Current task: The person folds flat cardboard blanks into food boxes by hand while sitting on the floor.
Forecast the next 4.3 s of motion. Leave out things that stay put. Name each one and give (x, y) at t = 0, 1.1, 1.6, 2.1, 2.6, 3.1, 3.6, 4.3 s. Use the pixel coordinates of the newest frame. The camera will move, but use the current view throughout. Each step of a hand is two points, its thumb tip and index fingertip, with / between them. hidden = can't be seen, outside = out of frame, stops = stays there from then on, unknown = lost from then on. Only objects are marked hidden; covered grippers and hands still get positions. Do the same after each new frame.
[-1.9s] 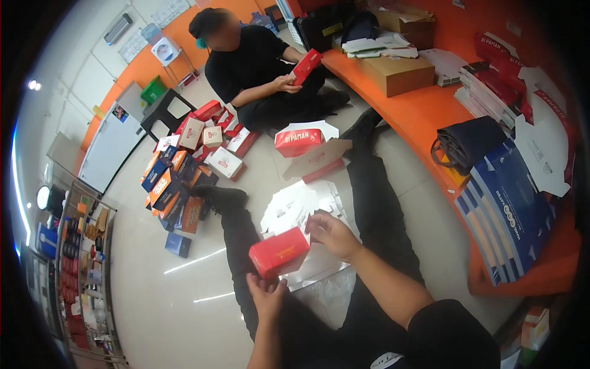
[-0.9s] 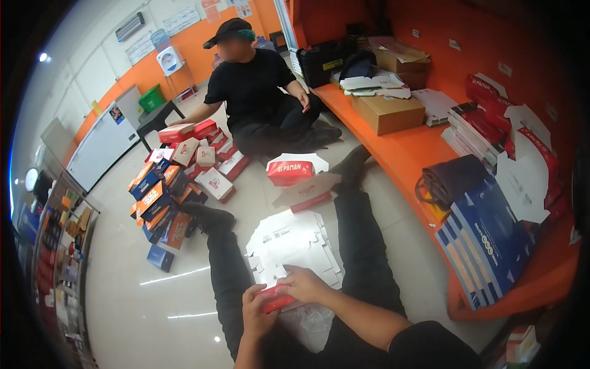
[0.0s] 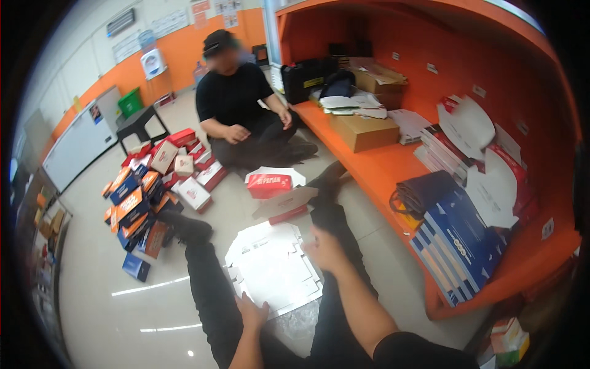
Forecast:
red and white cardboard food box: (274, 269) (255, 274) (250, 273) (236, 278) (196, 286) (203, 290) (203, 287) (260, 304)
left hand: (266, 302)/(241, 291) (271, 298)/(248, 295) (284, 292)/(265, 284) (284, 278)/(271, 278) (257, 283)/(264, 277) (276, 295)/(272, 281) (281, 297)/(276, 281) (292, 301)/(295, 298)
right hand: (303, 246)/(313, 225) (310, 274)/(318, 259) (298, 279)/(299, 270) (300, 276)/(294, 269) (287, 304)/(276, 300) (289, 304)/(276, 300) (278, 294)/(271, 282) (316, 306)/(316, 292)

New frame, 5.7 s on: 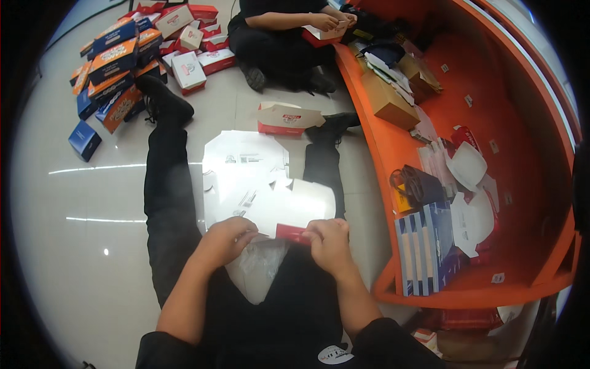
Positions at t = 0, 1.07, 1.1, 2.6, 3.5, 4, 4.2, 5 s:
red and white cardboard food box: (281, 212) (270, 204) (269, 206) (274, 206) (282, 199) (282, 206) (279, 213) (254, 210)
left hand: (252, 239)/(253, 229) (262, 233)/(263, 226) (263, 233)/(264, 226) (270, 242)/(270, 237) (259, 231)/(257, 213) (273, 245)/(274, 219) (269, 250)/(270, 229) (259, 247)/(257, 220)
right hand: (307, 230)/(310, 230) (284, 235)/(285, 236) (285, 234)/(286, 235) (277, 241)/(280, 241) (352, 199)/(339, 187) (301, 220)/(302, 211) (291, 221)/(295, 214) (270, 250)/(274, 222)

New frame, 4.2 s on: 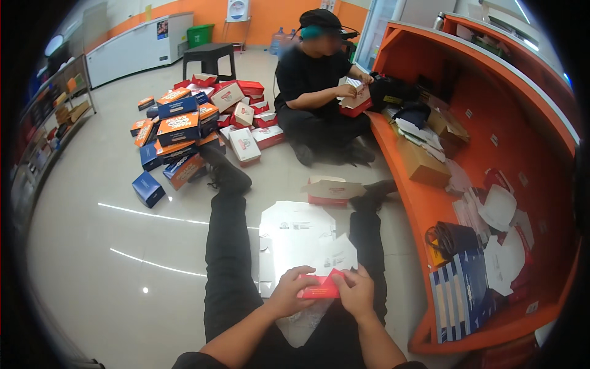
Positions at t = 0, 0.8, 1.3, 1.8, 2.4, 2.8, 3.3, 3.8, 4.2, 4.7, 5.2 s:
red and white cardboard food box: (327, 272) (309, 268) (546, 240) (534, 256) stops
red and white cardboard food box: (293, 238) (293, 238) (293, 238) (298, 246) (293, 253) (294, 250) (296, 250) (291, 243) (293, 242) (280, 246) (274, 246)
left hand: (315, 298)/(318, 281) (307, 296)/(307, 273) (285, 271)/(265, 248) (280, 273)/(258, 254) (273, 266)/(264, 254) (280, 274)/(274, 259) (270, 268)/(267, 247) (280, 282)/(276, 264) (291, 264)/(287, 254) (271, 251)/(276, 245) (280, 260)/(278, 246)
right hand: (336, 274)/(339, 269) (317, 298)/(322, 276) (450, 247)/(481, 241) (319, 272)/(327, 260) (327, 263)/(330, 262) (323, 261)/(323, 261) (328, 261)/(328, 261) (303, 270)/(306, 258) (304, 270)/(303, 266) (309, 268)/(312, 246) (294, 279)/(290, 270)

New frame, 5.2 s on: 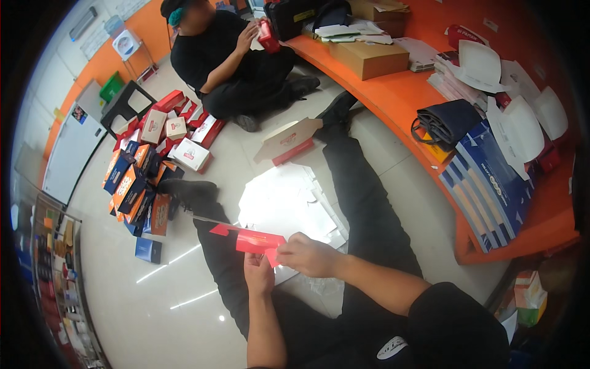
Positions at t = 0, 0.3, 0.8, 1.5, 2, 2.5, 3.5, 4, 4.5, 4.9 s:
red and white cardboard food box: (254, 240) (257, 239) (260, 238) (292, 223) (290, 233) (297, 228) (285, 222) (289, 209) (285, 215) (280, 216)
left hand: (269, 249)/(261, 235) (276, 251)/(263, 234) (281, 252)/(270, 236) (282, 267)/(294, 257) (290, 253)/(288, 249) (293, 239)/(293, 235) (298, 243)/(299, 237) (282, 242)/(278, 235) (288, 245)/(284, 242) (284, 240)/(280, 237)
right hand: (288, 262)/(278, 256) (287, 262)/(278, 256) (287, 259)/(280, 251) (324, 195)/(320, 196) (302, 227)/(301, 205) (308, 227)/(307, 218) (308, 245)/(309, 244) (317, 222)/(318, 218) (312, 235)/(311, 232) (305, 236)/(305, 235)

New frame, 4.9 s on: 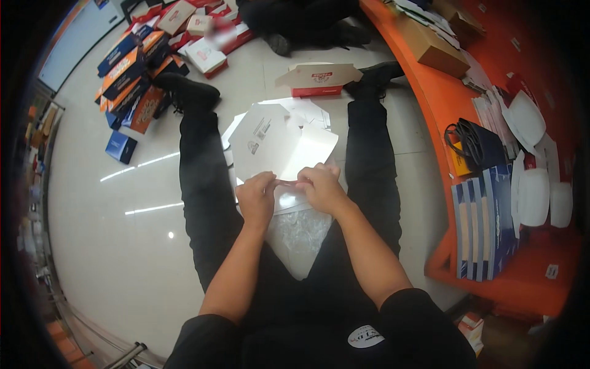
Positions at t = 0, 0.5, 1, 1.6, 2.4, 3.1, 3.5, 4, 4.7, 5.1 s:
red and white cardboard food box: (281, 152) (282, 156) (284, 151) (290, 145) (305, 155) (299, 168) (275, 169) (374, 113) (562, 210) hidden
red and white cardboard food box: (300, 113) (300, 113) (300, 113) (300, 113) (300, 113) (300, 113) (300, 113) (300, 113) (287, 153) (282, 155)
left hand: (276, 179)/(273, 175) (284, 187)/(287, 190) (274, 185)/(276, 178) (286, 192)/(291, 170) (290, 188)/(272, 162) (295, 195)/(293, 177) (286, 199)/(285, 182) (270, 182)/(234, 153) (264, 185)/(233, 175) (268, 189)/(235, 179)
right hand: (301, 184)/(301, 183) (300, 189)/(299, 188) (301, 186)/(299, 186) (297, 178)/(297, 171) (361, 142)/(349, 137) (309, 170)/(314, 157) (293, 182)/(293, 169) (379, 156)/(399, 131) (319, 166)/(325, 158) (315, 170)/(323, 165)

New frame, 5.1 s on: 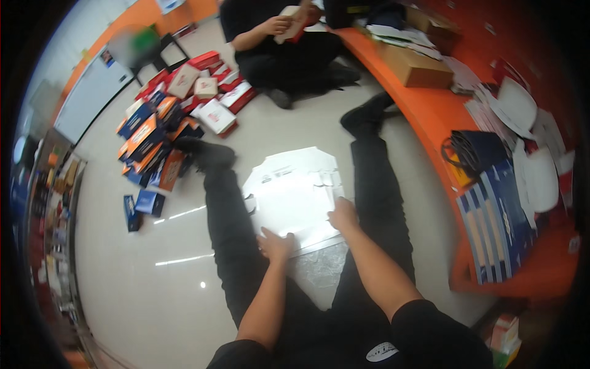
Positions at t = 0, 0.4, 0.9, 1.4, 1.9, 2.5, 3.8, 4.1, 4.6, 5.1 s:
red and white cardboard food box: (295, 201) (290, 202) (289, 198) (276, 208) (257, 223) (217, 218) (247, 212) (247, 210) (241, 214) (252, 199)
left hand: (288, 232)/(258, 226) (291, 230)/(261, 225) (287, 214)/(264, 220) (305, 228)/(297, 220) (311, 211)/(303, 207) (268, 216)/(272, 208) (298, 227)/(286, 207) (300, 227)/(289, 207) (296, 226)/(289, 211) (306, 241)/(315, 223)
right hand: (329, 210)/(336, 204) (343, 205)/(347, 200) (353, 187)/(351, 180) (330, 209)/(331, 194) (324, 212)/(316, 200) (303, 239)/(297, 230) (305, 235)/(300, 229) (307, 232)/(301, 227) (303, 233)/(300, 229) (326, 201)/(326, 186)

